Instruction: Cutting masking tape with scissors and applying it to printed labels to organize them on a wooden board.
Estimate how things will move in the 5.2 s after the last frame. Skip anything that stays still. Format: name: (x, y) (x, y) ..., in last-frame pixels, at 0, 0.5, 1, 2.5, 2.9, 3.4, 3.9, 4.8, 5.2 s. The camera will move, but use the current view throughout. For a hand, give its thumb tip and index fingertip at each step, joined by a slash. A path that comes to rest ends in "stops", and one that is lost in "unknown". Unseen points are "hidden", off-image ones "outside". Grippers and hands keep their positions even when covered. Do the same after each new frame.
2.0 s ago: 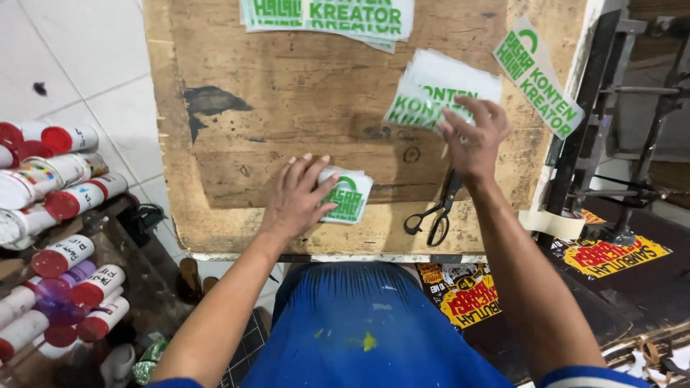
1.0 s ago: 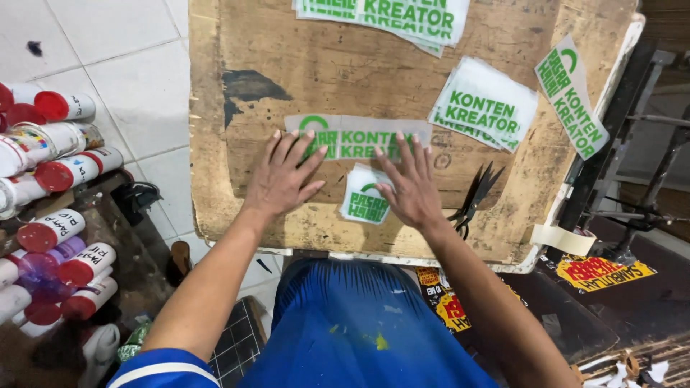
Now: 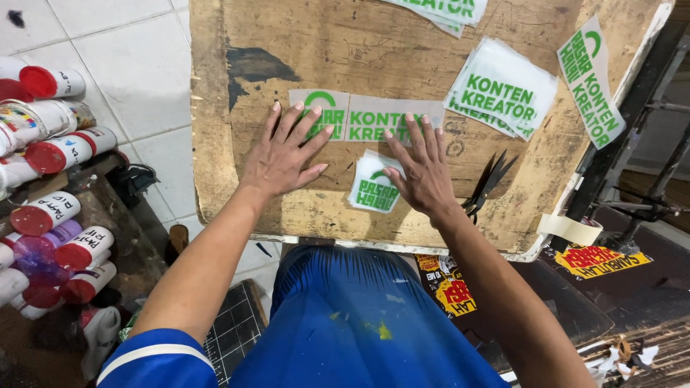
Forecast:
black scissors: (482, 191) (482, 191) (482, 191) (482, 191) (482, 191) (482, 191) (482, 191) (549, 263) (559, 297)
left hand: (328, 164)/(333, 127) (327, 165)/(333, 127) (326, 165)/(333, 128) (327, 165)/(332, 129) (335, 152)/(334, 125) (355, 226)/(349, 207) (542, 238)/(535, 235) (538, 237)/(533, 238) (549, 238)/(548, 239)
right hand: (384, 167)/(385, 132) (383, 167)/(385, 133) (383, 167)/(385, 133) (382, 167)/(384, 133) (382, 158)/(387, 130) (562, 259)/(569, 253) (550, 259)/(551, 255) (541, 291)/(540, 281) (557, 312)/(540, 321)

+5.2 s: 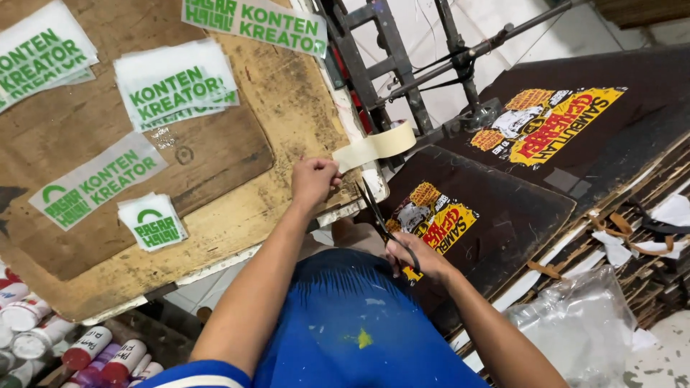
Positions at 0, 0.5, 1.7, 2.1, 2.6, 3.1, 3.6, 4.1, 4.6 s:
black scissors: (382, 224) (362, 200) (352, 205) (269, 177) (135, 198) stops
small strip of masking tape: hidden hidden (319, 178) (210, 224) (94, 250) (67, 236) (37, 179) hidden hidden
left hand: (337, 169)/(341, 170) (338, 166)/(337, 168) (317, 179)/(319, 181) (206, 227)/(209, 227) (81, 261)/(85, 262) (64, 246)/(70, 246) (59, 222)/(38, 217) (55, 229)/(40, 210) (70, 228)/(54, 210)
right hand: (385, 243)/(390, 259) (356, 208)/(366, 228) (340, 224)/(361, 225) (279, 207)/(287, 185) (103, 243)/(101, 236) (69, 237)/(69, 231) (31, 167)/(38, 167) (64, 209)/(71, 207) (68, 217)/(74, 202)

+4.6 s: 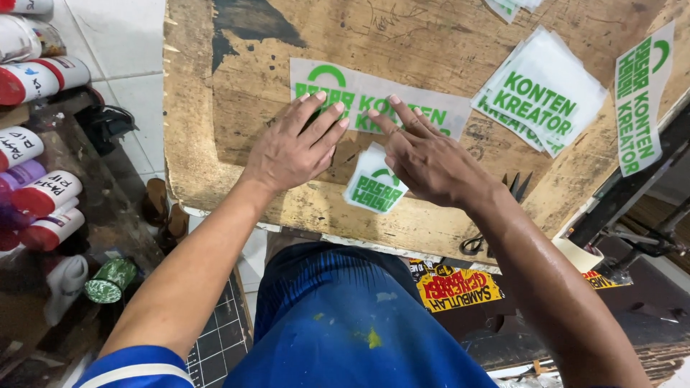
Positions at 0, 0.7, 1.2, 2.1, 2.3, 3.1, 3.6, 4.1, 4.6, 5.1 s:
right hand: (387, 161)/(381, 134) (391, 161)/(384, 135) (391, 159)/(390, 144) (390, 160)/(397, 152) (392, 145)/(397, 144) (358, 92)/(372, 105) (358, 92)/(370, 104) (352, 103)/(369, 99) (351, 100)/(366, 96) (351, 86)/(380, 69)

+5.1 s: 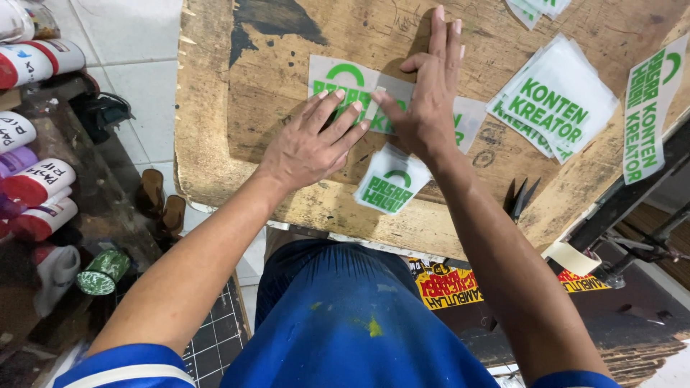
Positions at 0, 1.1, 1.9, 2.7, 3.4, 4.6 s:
small green Pasar Halal logo label: (341, 86) (341, 86) (350, 33) outside stops
green Konten Kreator text label: (428, 114) (428, 114) (463, 51) outside stops
small strip of masking tape: (373, 106) (372, 103) (387, 44) outside stops
small green Pasar Halal logo label: (391, 183) (391, 183) (391, 183) (391, 183) (395, 189) (341, 94)
green Konten Kreator text label: (555, 97) (555, 97) (555, 97) (555, 97) (550, 99) (430, 109)
left hand: (347, 150)/(366, 121) (345, 142)/(349, 111) (308, 137)/(285, 98) (322, 145)/(308, 112) (392, 197)/(397, 178) (344, 121)/(344, 92)
right hand: (373, 88)/(402, 72) (402, 117)/(429, 70) (453, 67)/(483, 23) (523, 138)/(540, 121) (556, 128)/(588, 109) (421, 150)/(440, 116)

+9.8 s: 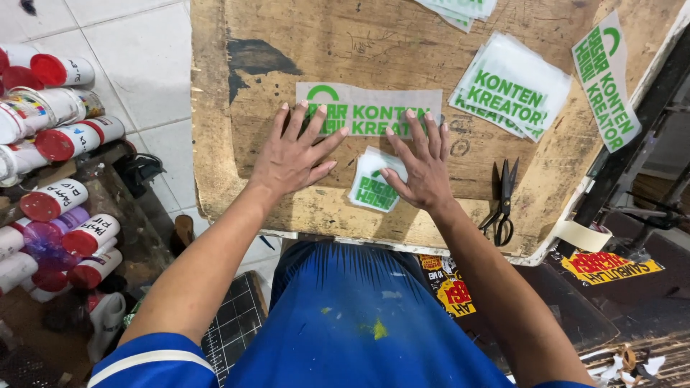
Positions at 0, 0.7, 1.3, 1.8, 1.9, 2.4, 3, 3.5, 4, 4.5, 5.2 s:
black scissors: (502, 205) (502, 205) (502, 205) (505, 212) (508, 210) (575, 291) (552, 292) (579, 284) (577, 281) (577, 281) (543, 277)
left hand: (335, 163)/(346, 129) (335, 163)/(346, 129) (342, 158)/(348, 125) (347, 199)/(340, 178) (388, 216)/(383, 198) (563, 246)/(551, 239) (565, 247)/(560, 241) (571, 245)/(561, 240) (562, 240)/(552, 236) (560, 240)/(551, 236) (537, 247)/(529, 241)
right hand: (381, 169)/(386, 131) (382, 168)/(386, 131) (379, 156)/(389, 130) (492, 240)/(501, 235) (480, 236)/(498, 229) (557, 308)/(560, 298) (551, 310)/(536, 312) (579, 294)/(559, 303) (578, 289)/(560, 299) (574, 289)/(561, 300) (531, 288)/(535, 287)

